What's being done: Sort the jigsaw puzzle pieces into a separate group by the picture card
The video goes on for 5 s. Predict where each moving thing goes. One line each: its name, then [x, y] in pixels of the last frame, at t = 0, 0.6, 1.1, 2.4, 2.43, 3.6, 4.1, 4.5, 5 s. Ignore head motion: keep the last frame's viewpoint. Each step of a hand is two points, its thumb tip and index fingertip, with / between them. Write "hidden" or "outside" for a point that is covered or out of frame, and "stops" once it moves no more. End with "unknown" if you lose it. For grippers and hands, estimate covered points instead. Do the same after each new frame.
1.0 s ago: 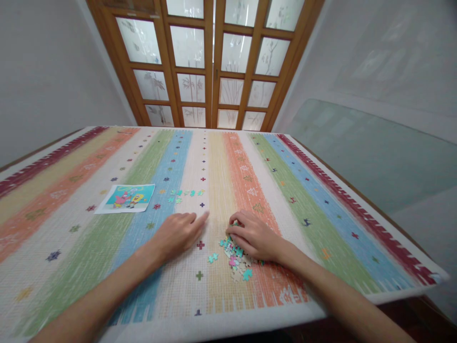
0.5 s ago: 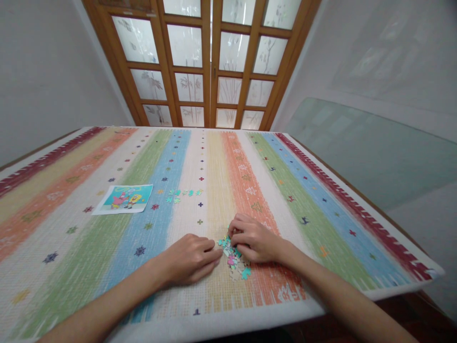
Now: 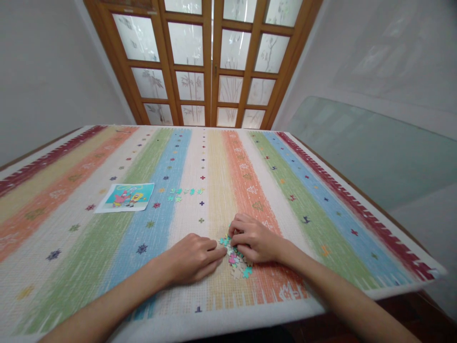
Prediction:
pale green puzzle piece: hidden [227, 250] [226, 249] hidden hidden [188, 202] [183, 204] [184, 202] [184, 199]
left hand: [220, 260]/[221, 260] [222, 259]/[219, 262] [227, 254]/[220, 255] [197, 216]/[195, 220] [194, 215]/[193, 220] [188, 213]/[183, 217] [191, 214]/[188, 212] stops

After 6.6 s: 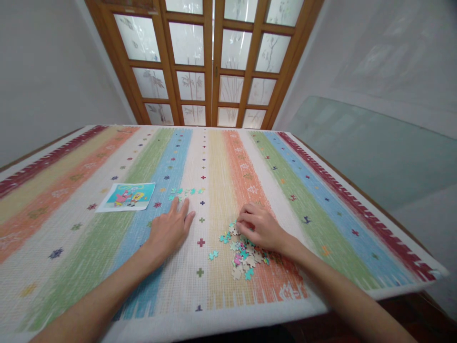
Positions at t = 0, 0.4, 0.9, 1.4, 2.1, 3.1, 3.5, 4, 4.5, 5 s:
teal puzzle piece: hidden hidden hidden [230, 230] [223, 227] [214, 216] [196, 200] [193, 198] stops
left hand: [191, 213]/[188, 201] [200, 220]/[201, 205] [219, 253]/[227, 249] [220, 255]/[221, 255] [218, 249]/[224, 244] [217, 240]/[217, 225] [206, 221]/[200, 208] [206, 217]/[198, 204] stops
right hand: [239, 224]/[240, 230] [234, 236]/[232, 234] [235, 231]/[234, 234] [232, 231]/[228, 233] [233, 231]/[223, 229] [235, 227]/[231, 230] [234, 227]/[230, 233] [232, 229]/[232, 235] [232, 229]/[232, 236] [239, 220]/[238, 224]

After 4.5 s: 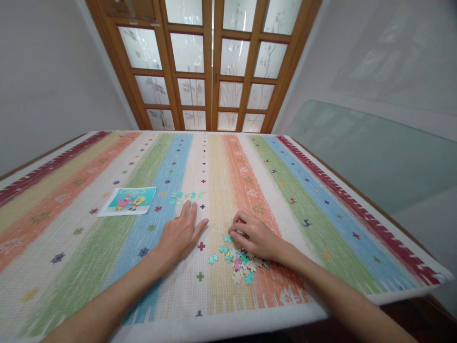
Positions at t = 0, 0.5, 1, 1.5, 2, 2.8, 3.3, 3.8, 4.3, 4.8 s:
turquoise puzzle piece: hidden hidden hidden hidden hidden hidden hidden [233, 236] [231, 231] [223, 227]
left hand: [205, 219]/[197, 206] [203, 220]/[195, 207] [216, 240]/[218, 225] [223, 263]/[228, 247] [221, 260]/[228, 251] [221, 258]/[225, 250] [227, 262]/[230, 243] [228, 268]/[233, 240] [225, 261]/[232, 240] [219, 244]/[222, 230]
right hand: [232, 233]/[232, 239] [239, 223]/[238, 227] [242, 231]/[242, 231] [238, 232]/[240, 232] [234, 240]/[231, 245] [241, 224]/[234, 224] [237, 238]/[239, 235] [238, 243]/[239, 238] [233, 231]/[237, 231] [230, 232]/[229, 226]

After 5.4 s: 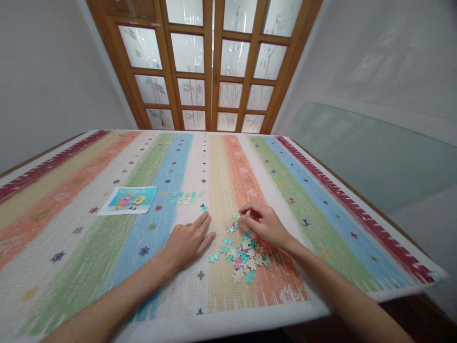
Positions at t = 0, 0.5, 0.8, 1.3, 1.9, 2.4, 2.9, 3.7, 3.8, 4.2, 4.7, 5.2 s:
teal patterned puzzle piece: [236, 216] [236, 216] [236, 216] [235, 216] [224, 221] [198, 216] [172, 211] stops
left hand: [212, 233]/[210, 219] [210, 227]/[208, 213] [209, 224]/[207, 211] [207, 225]/[206, 212] [218, 243]/[224, 232] [209, 230]/[202, 233] [192, 219]/[179, 210] [214, 241]/[217, 232] [221, 252]/[227, 242] [227, 265]/[232, 258] [224, 263]/[232, 260] [226, 252]/[234, 244]
right hand: [241, 216]/[239, 216] [249, 213]/[244, 213] [244, 218]/[240, 219] [239, 218]/[238, 220] [238, 223]/[224, 222] [242, 225]/[232, 226] [241, 226]/[231, 227] [248, 234]/[246, 234] [249, 240]/[247, 236] [250, 245]/[245, 237] [247, 246]/[248, 242] [238, 242]/[242, 239]

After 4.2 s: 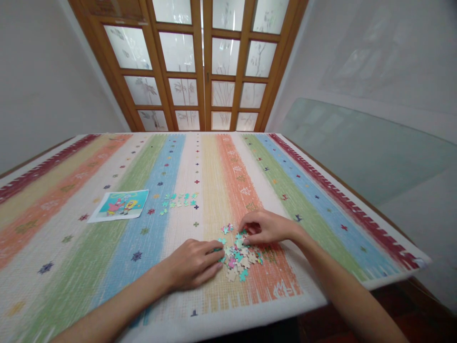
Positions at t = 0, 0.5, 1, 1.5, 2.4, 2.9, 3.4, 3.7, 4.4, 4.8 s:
pale yellow-green puzzle piece: hidden hidden [227, 239] [221, 242] [200, 227] [199, 227] [182, 213] [183, 217] [174, 214] [172, 213]
light teal puzzle piece: hidden hidden hidden [223, 244] [204, 228] stops
left hand: [221, 265]/[227, 258] [218, 263]/[227, 260] [219, 253]/[228, 244] [218, 246]/[224, 240] [199, 229]/[201, 231] [198, 229]/[199, 234] [181, 224]/[183, 229] [192, 228]/[187, 232] [190, 224]/[179, 218] [189, 223]/[180, 218]
right hand: [244, 244]/[240, 236] [241, 245]/[242, 241] [232, 241]/[236, 239] [222, 244]/[224, 239] [228, 233]/[228, 234] stops

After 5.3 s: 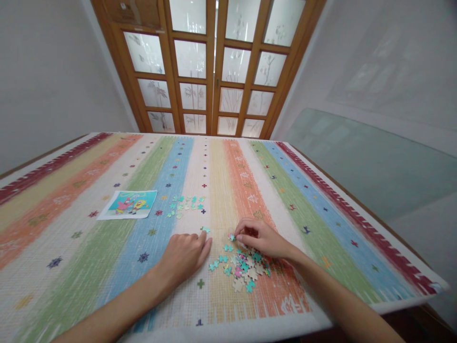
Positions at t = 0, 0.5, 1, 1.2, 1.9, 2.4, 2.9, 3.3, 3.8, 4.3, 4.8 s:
light teal puzzle piece: [207, 232] [190, 218] stops
bright teal puzzle piece: hidden hidden hidden hidden hidden [252, 240] [252, 240] [250, 233] [251, 235] [245, 242] [243, 243]
left hand: [208, 240]/[202, 244] [200, 232]/[190, 224] [199, 231]/[189, 223] [199, 230]/[188, 222] [196, 227]/[184, 221] [202, 231]/[196, 223] [217, 250]/[213, 249] [218, 253]/[215, 253] [218, 253]/[214, 254] [218, 257]/[222, 251] [215, 259]/[225, 251]
right hand: [236, 238]/[237, 241] [237, 239]/[237, 242] [238, 237]/[238, 240] [238, 236]/[238, 239] [242, 231]/[241, 233] [255, 237]/[252, 237] [258, 243]/[255, 240] [254, 231]/[252, 234] [255, 236]/[249, 239] [244, 249]/[245, 244] [245, 248]/[243, 246]

